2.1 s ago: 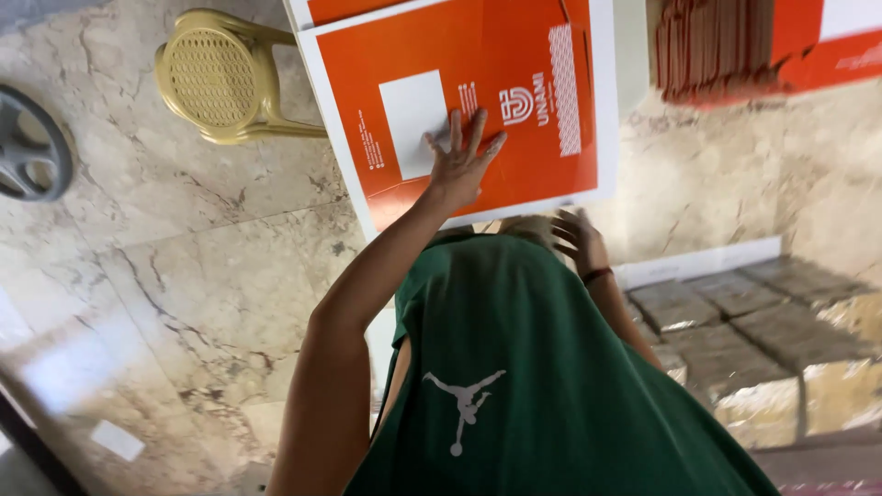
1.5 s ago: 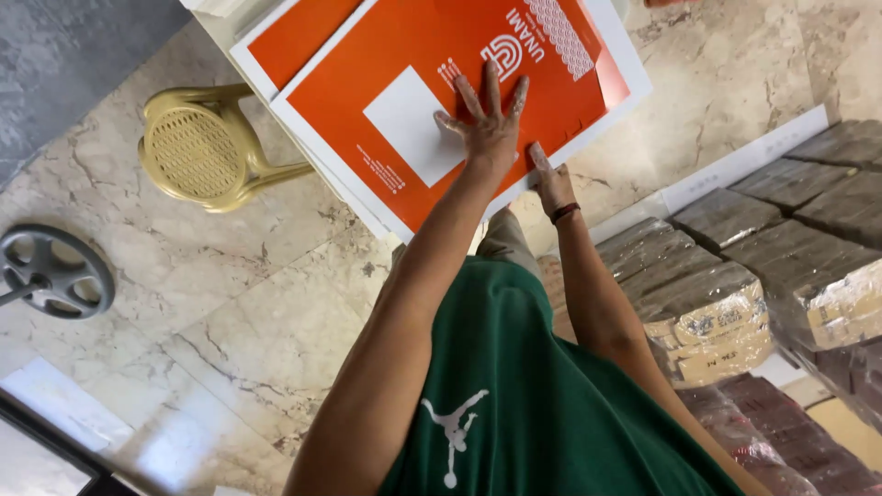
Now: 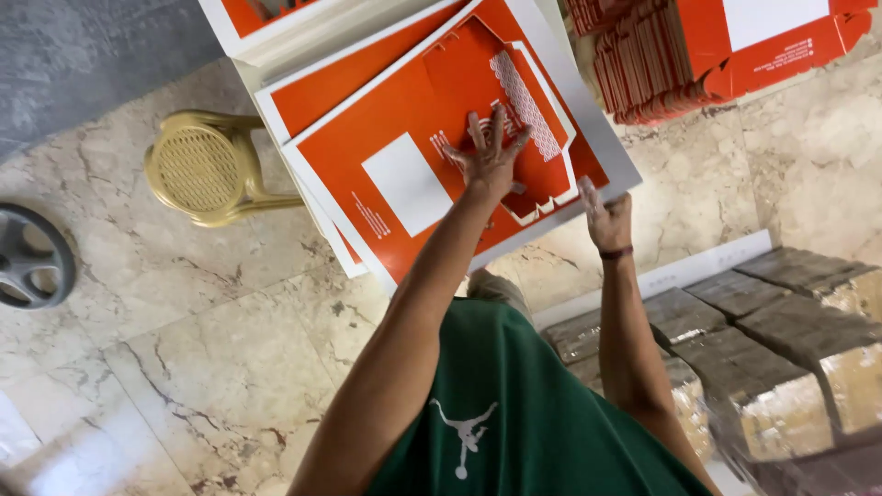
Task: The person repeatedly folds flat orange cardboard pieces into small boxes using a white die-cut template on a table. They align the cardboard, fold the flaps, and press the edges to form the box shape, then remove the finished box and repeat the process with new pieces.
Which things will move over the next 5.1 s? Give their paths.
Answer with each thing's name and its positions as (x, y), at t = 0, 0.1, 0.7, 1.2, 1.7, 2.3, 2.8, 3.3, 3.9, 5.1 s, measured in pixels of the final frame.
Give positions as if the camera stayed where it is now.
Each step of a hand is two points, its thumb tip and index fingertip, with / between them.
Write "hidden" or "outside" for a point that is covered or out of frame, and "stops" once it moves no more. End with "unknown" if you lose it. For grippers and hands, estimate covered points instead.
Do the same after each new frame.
orange die-cut box blank: (441, 158) (440, 156) (439, 160) (443, 167) (440, 172) (436, 169) (448, 205) (415, 127) (417, 180) (420, 173)
left hand: (521, 187)/(530, 128) (521, 185)/(530, 126) (399, 259)/(402, 194) (389, 244)/(405, 188) (385, 240)/(409, 175) (404, 184)/(402, 148) (369, 181)/(363, 161) (353, 229)/(362, 214) (476, 282)/(492, 274) (514, 191)/(513, 144)
right hand: (583, 186)/(584, 203) (579, 197)/(577, 206) (424, 256)/(434, 258) (404, 272)/(414, 261) (408, 282)/(410, 286) (381, 283)/(401, 278) (471, 292)/(480, 289) (538, 204)/(556, 188) (544, 116)/(570, 142) (522, 190)/(549, 196)

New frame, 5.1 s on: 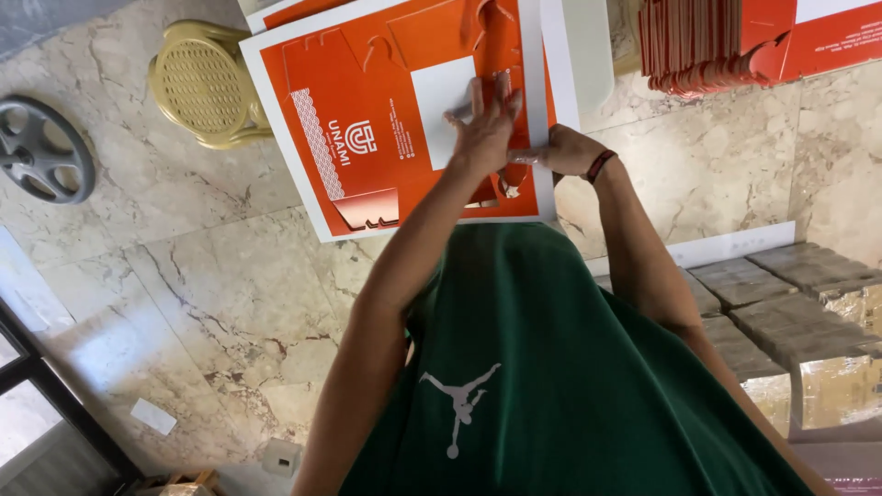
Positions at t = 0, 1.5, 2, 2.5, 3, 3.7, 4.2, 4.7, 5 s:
orange die-cut box blank: (411, 124) (436, 111) (441, 110) (447, 112) (444, 114) (433, 108) (449, 103) (458, 70) (454, 106)
left hand: (509, 155)/(517, 103) (467, 176)/(472, 104) (450, 174)/(453, 101) (446, 170)/(445, 99) (448, 163)/(447, 100) (367, 157)/(326, 125) (354, 192)/(340, 196) (355, 172)/(322, 167) (338, 185)/(317, 176)
right hand: (513, 157)/(540, 168) (480, 175)/(467, 181) (467, 175)/(466, 183) (467, 179)/(469, 191) (469, 176)/(470, 174) (519, 198)/(520, 209) (526, 53)/(575, 63) (556, 38)/(581, 17) (551, 65)/(581, 35)

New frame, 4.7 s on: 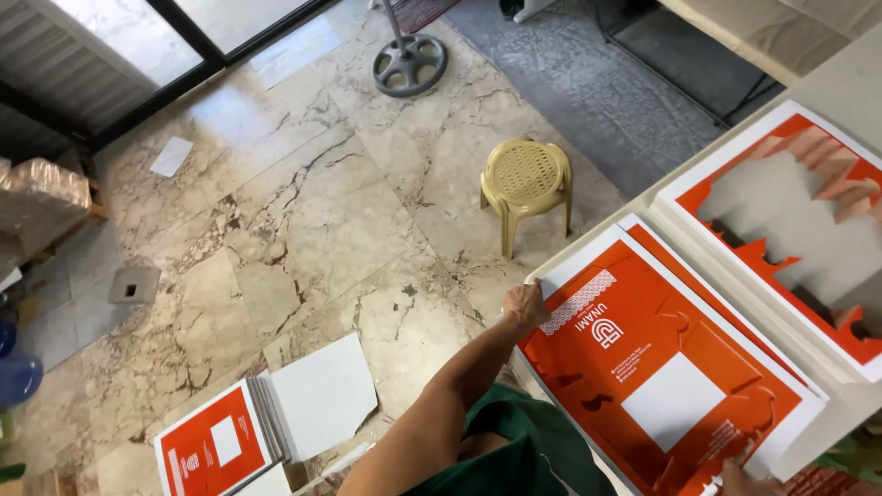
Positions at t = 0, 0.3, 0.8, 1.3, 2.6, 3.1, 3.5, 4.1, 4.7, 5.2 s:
orange die-cut box blank: (650, 372) (620, 376) (618, 363) (605, 370) (612, 371) (612, 371) (612, 371) (612, 371) (626, 369) (672, 390)
orange and white cardboard offcut frame: hidden hidden (646, 350) (644, 351) (836, 225) (815, 232) (823, 229) (806, 239) stops
left hand: (547, 313)/(536, 284) (532, 302)/(526, 282) (550, 292)/(539, 263) (538, 286)/(533, 259) (717, 174)/(707, 147) (713, 186)/(705, 150) (676, 232)/(695, 239) (654, 243)/(668, 201) (579, 316)/(570, 278) (575, 290)/(582, 286)
right hand: (722, 450)/(743, 465) (702, 455)/(731, 471) (707, 453)/(735, 469) (702, 459)/(734, 472) outside outside (775, 326)/(797, 318) (771, 390)/(822, 388) (666, 438)/(708, 463) outside

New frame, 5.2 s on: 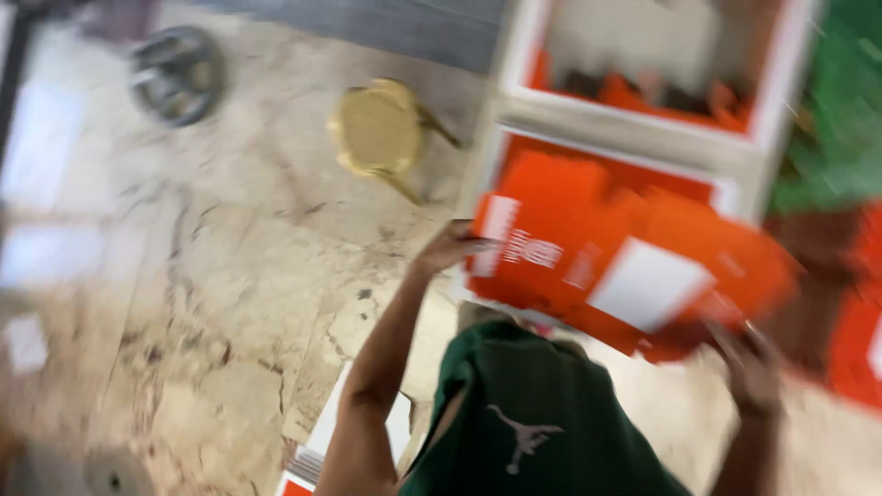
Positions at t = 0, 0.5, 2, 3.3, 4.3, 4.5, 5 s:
orange die-cut box blank: (620, 269) (625, 256) (874, 328) stops
orange printed cardboard sheet: (606, 186) (606, 186) (549, 234) (553, 242) (564, 241) (563, 245) (564, 251)
left hand: (489, 249)/(493, 238) (514, 213)/(517, 185) (507, 250)/(480, 226) (514, 172)/(519, 139) (492, 168)/(488, 126) (505, 157)/(502, 136) (506, 158)/(502, 142)
right hand: (722, 344)/(709, 323) (687, 328)/(689, 305) (874, 377)/(856, 409) (617, 257)/(623, 286) (647, 344)/(665, 347) (649, 347)/(667, 351) (629, 293)/(628, 290)

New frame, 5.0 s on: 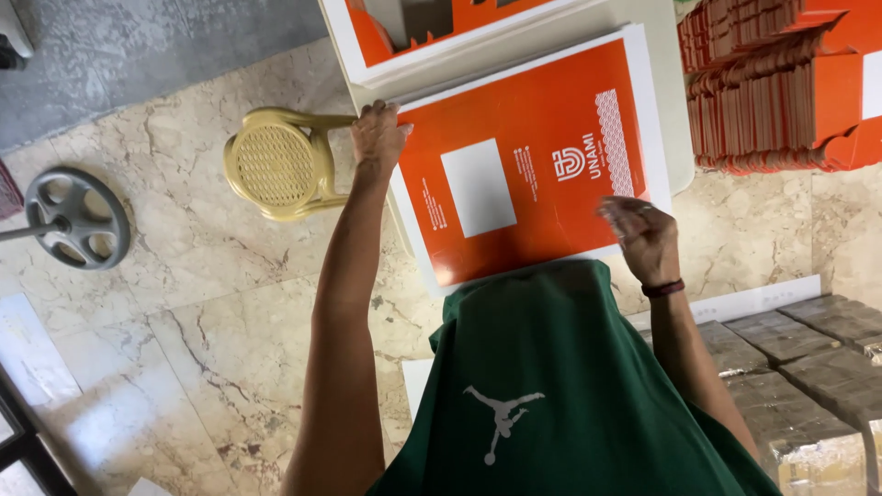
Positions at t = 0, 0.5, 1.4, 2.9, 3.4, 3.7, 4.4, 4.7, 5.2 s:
orange printed cardboard sheet: (524, 171) (520, 171) (515, 163) (522, 169) (523, 176) (538, 157) (534, 187) (515, 193) (511, 190)
left hand: (412, 124)/(398, 110) (406, 125)/(389, 115) (388, 113)/(381, 91) (402, 180)/(393, 161) (440, 262)/(432, 240) (451, 250)/(423, 227) (439, 269)/(413, 247) (505, 231)/(468, 213) (609, 210)/(579, 149)
right hand: (602, 212)/(599, 207) (539, 423)/(508, 450) (630, 260)/(644, 251) (654, 257)/(662, 259) (690, 216)/(674, 233) (686, 215)/(656, 234) (677, 236)/(674, 236) (640, 227)/(635, 232) (642, 243)/(654, 267)

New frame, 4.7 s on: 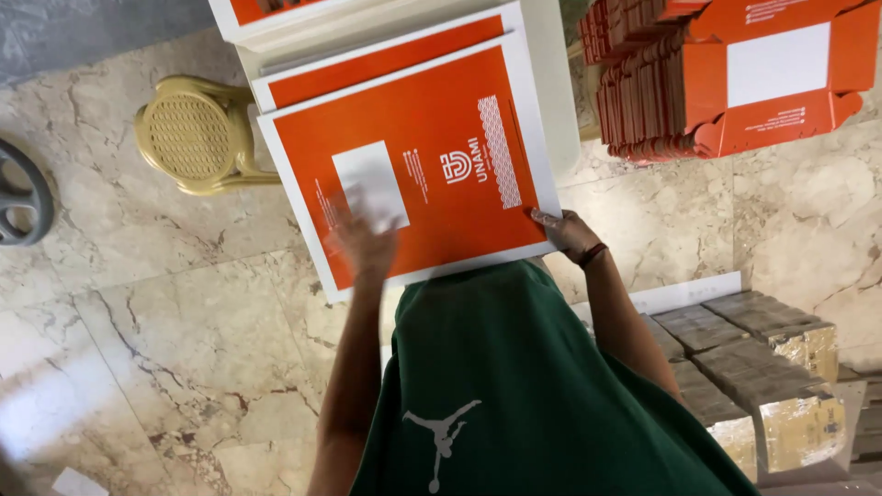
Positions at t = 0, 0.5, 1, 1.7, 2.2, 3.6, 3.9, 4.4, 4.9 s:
orange printed cardboard sheet: (411, 172) (405, 168) (409, 177) (413, 170) (412, 167) (436, 178) (436, 175) (441, 178) (449, 181)
left hand: (401, 210)/(354, 188) (504, 194)/(472, 131) (455, 167)/(474, 107) (466, 174)/(476, 116) (426, 230)/(468, 192) (428, 192)/(470, 177) (379, 269)/(406, 212) (367, 249)/(410, 209) (381, 242)/(416, 192)
right hand: (526, 210)/(528, 216) (526, 225)/(536, 249) (534, 83)/(529, 111) (536, 63)/(530, 67) (521, 252)/(496, 256) (480, 238)/(483, 227) (455, 249)/(457, 252) (403, 287)/(403, 266) (402, 272)/(396, 275)

